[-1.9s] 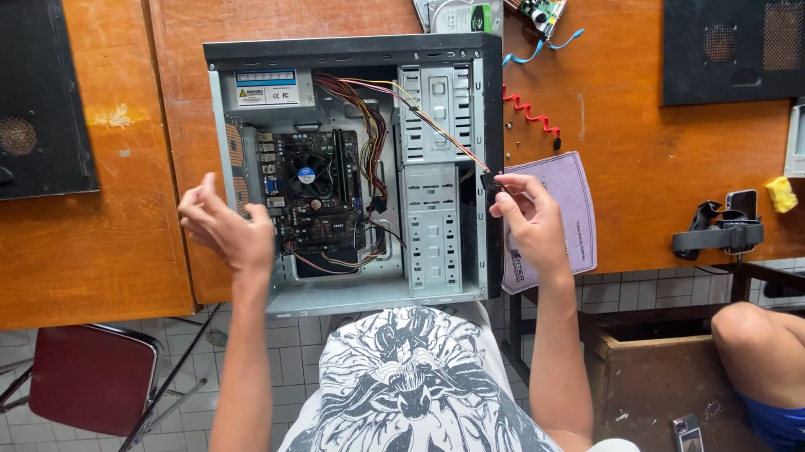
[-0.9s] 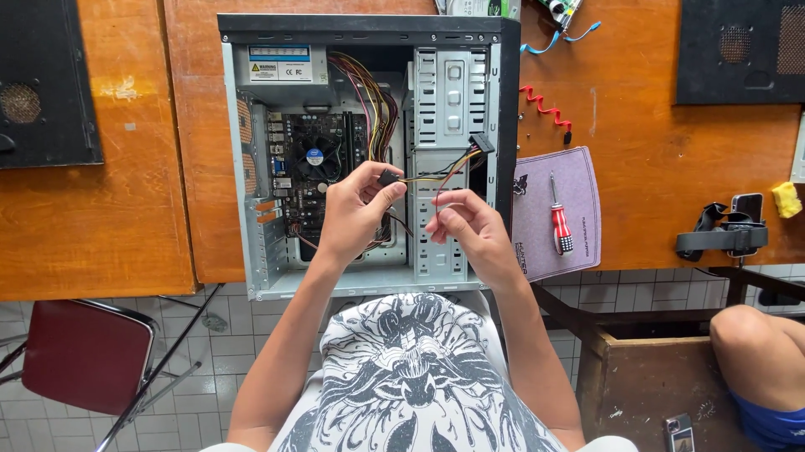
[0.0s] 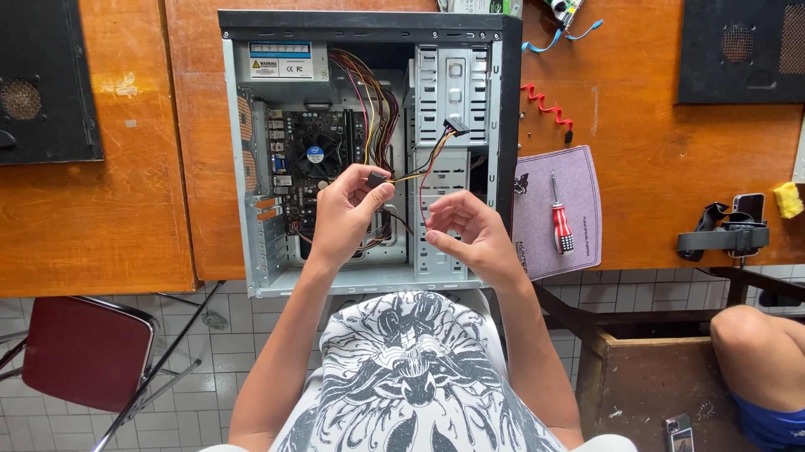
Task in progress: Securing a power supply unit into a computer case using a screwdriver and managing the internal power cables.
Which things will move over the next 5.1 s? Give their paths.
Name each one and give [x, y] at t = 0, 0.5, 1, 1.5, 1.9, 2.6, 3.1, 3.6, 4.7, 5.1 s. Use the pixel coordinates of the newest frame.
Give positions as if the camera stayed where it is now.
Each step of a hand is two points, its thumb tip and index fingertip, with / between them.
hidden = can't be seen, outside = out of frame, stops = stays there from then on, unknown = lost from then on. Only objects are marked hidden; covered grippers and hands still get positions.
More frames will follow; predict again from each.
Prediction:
multicolored SATA power cable: [400, 178] [400, 183] [409, 217] [405, 216] [286, 144] outside [359, 9] [400, 33] stops
multicolored SATA power cable: hidden hidden hidden hidden hidden hidden hidden [369, 89] [375, 173] [363, 179]
left hand: [392, 185]/[391, 175] [391, 188]/[388, 177] [410, 215]/[413, 201] [412, 230]/[419, 218] [290, 137]/[277, 123] outside outside [398, 113]/[371, 102] [386, 183]/[391, 172] [373, 189]/[378, 179]
right hand: [428, 239]/[429, 208] [425, 224]/[425, 202] [410, 226]/[410, 217] [439, 221]/[430, 203] [470, 190]/[468, 175] [483, 161]/[512, 127] stops

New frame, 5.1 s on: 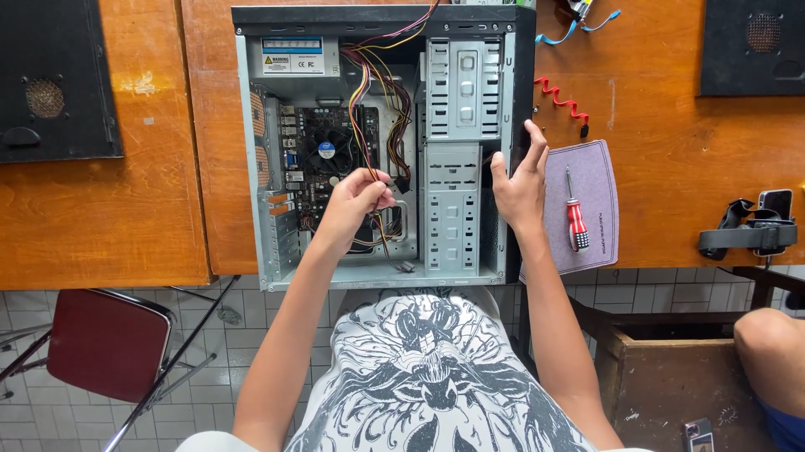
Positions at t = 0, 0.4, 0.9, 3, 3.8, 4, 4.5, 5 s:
multicolored SATA power cable: [374, 176] [348, 147] [343, 165] [360, 5] [377, 24] stops
yellow and black CPU power cable: hidden hidden hidden [385, 91] [380, 97] [365, 98] [339, 106] [342, 139]
left hand: [384, 185]/[389, 175] [348, 146]/[359, 134] [337, 140]/[342, 120] outside [402, 121]/[403, 119] [384, 129]/[391, 123] [336, 162]/[348, 158] [289, 201]/[307, 193]
right hand: [497, 156]/[526, 121] [497, 155]/[526, 120] [496, 156]/[524, 122] [495, 143]/[525, 123] [497, 142]/[527, 124] [497, 141]/[527, 122] [497, 142]/[526, 123] [469, 156]/[462, 145]

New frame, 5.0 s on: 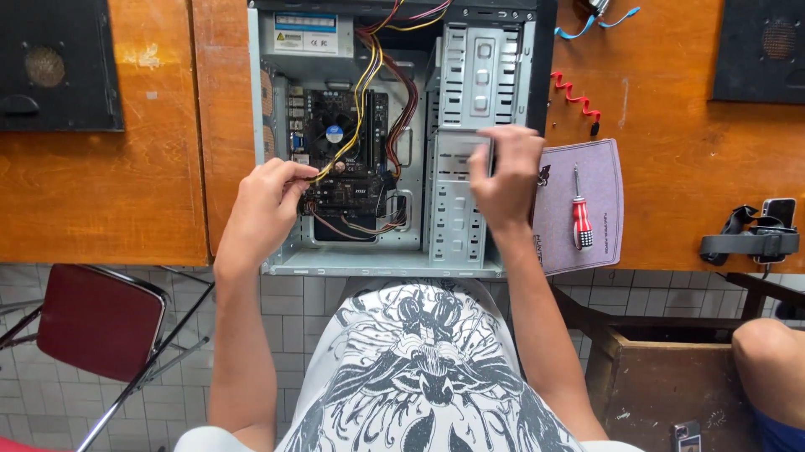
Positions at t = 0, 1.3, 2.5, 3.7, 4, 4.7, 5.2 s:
yellow and black CPU power cable: [357, 119] [305, 120] [305, 121] [317, 123] [322, 124] [323, 123] [334, 123]
thick 24-pin motherboard power cable: [409, 100] [406, 109] [404, 102] [437, 87] stops
left hand: [300, 181]/[318, 174] [222, 164]/[218, 150] [220, 151]/[220, 144] [253, 156]/[260, 149] [251, 157]/[259, 152] [256, 156]/[261, 151] [265, 150]/[271, 145]
right hand: [484, 145]/[478, 133] [409, 195]/[415, 140] [356, 192]/[356, 141] [398, 165]/[399, 136] [388, 167]/[391, 135] stops

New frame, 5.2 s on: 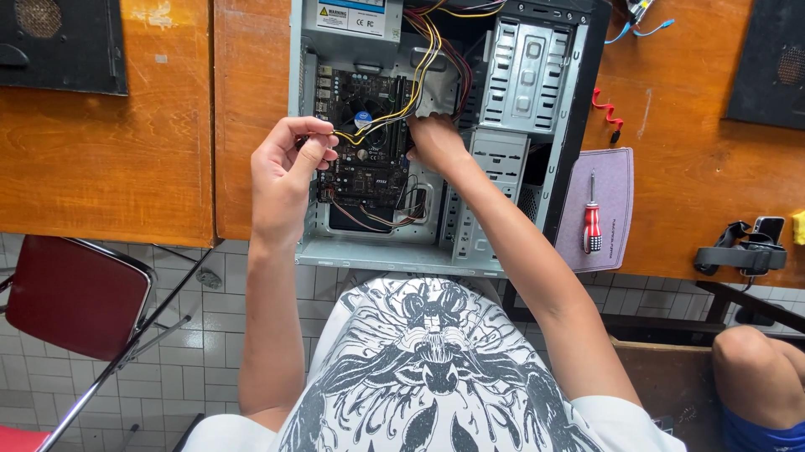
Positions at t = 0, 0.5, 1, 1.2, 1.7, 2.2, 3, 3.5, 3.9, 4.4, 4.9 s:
yellow and black CPU power cable: [400, 110] [398, 100] [409, 103] [410, 96] [406, 107] [420, 126] [427, 113] [428, 122] [449, 124] [469, 98] [450, 42]
left hand: [322, 133]/[328, 128] [310, 125]/[318, 118] [318, 122]/[326, 115] [315, 115]/[322, 108] [326, 154]/[333, 146] [405, 206]/[413, 199] [422, 205]/[423, 186] [417, 205]/[418, 185] [460, 200]/[447, 172] [433, 72]/[413, 55] [438, 57]/[439, 56]
right hand: [412, 156]/[413, 125] [410, 151]/[414, 122] [407, 154]/[411, 135] [407, 155]/[412, 137] [402, 150]/[412, 112] [404, 155]/[410, 116] [402, 147]/[406, 110] [415, 146]/[411, 122] [455, 212]/[462, 167] [524, 114]/[521, 109] [482, 54]/[487, 53]

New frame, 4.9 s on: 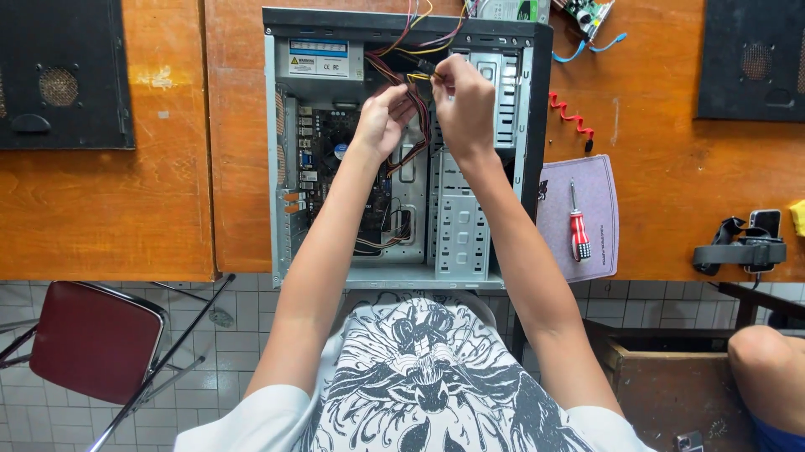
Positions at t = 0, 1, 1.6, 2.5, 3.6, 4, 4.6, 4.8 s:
yellow and black CPU power cable: [410, 73] [403, 104] [386, 115] [397, 101] [405, 119] stops
left hand: [405, 88]/[406, 86] [404, 119]/[413, 112] [397, 136]/[402, 133] [259, 146]/[253, 134] [268, 139]/[275, 134] stops
right hand: [436, 79]/[437, 78] [429, 95]/[421, 91] [391, 90]/[387, 84] [335, 105]/[320, 101] [333, 121]/[330, 122] [333, 122]/[329, 125] [330, 121]/[332, 127] [332, 117]/[335, 120]

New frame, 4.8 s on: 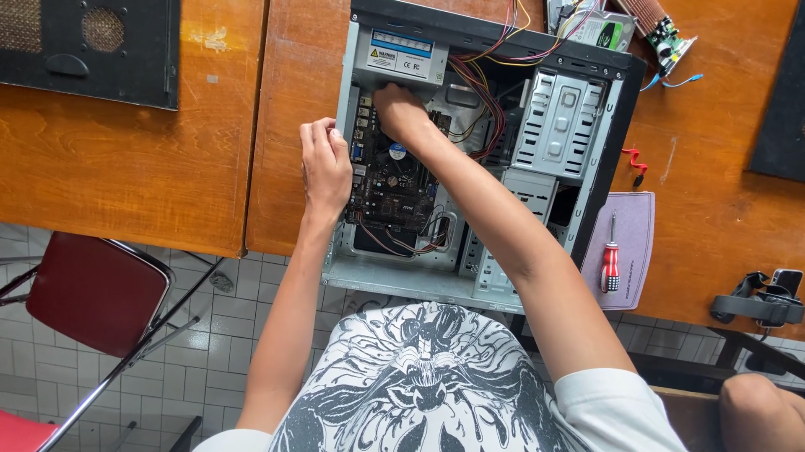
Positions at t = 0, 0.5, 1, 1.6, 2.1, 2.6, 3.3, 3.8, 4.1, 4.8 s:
yellow and black CPU power cable: [465, 129] [464, 133] [470, 126] [429, 124] [431, 106] [432, 108] [445, 116] [431, 113] [435, 111] [449, 115]
left hand: [333, 131]/[335, 124] [332, 131]/[334, 127] [332, 129]/[334, 122] [332, 131]/[333, 123] [332, 132]/[335, 125] [332, 131]/[334, 125] [345, 139]/[353, 126] [415, 122]/[392, 105] [412, 123]/[394, 104] [482, 137]/[481, 110]
right hand: [385, 109]/[386, 113] [395, 115]/[383, 113] [402, 116]/[399, 111] [425, 132]/[435, 124] [445, 107]/[444, 103] [445, 118]/[443, 116] [522, 165]/[512, 154] [584, 161]/[611, 143] [582, 159]/[609, 143] [577, 168]/[610, 144]

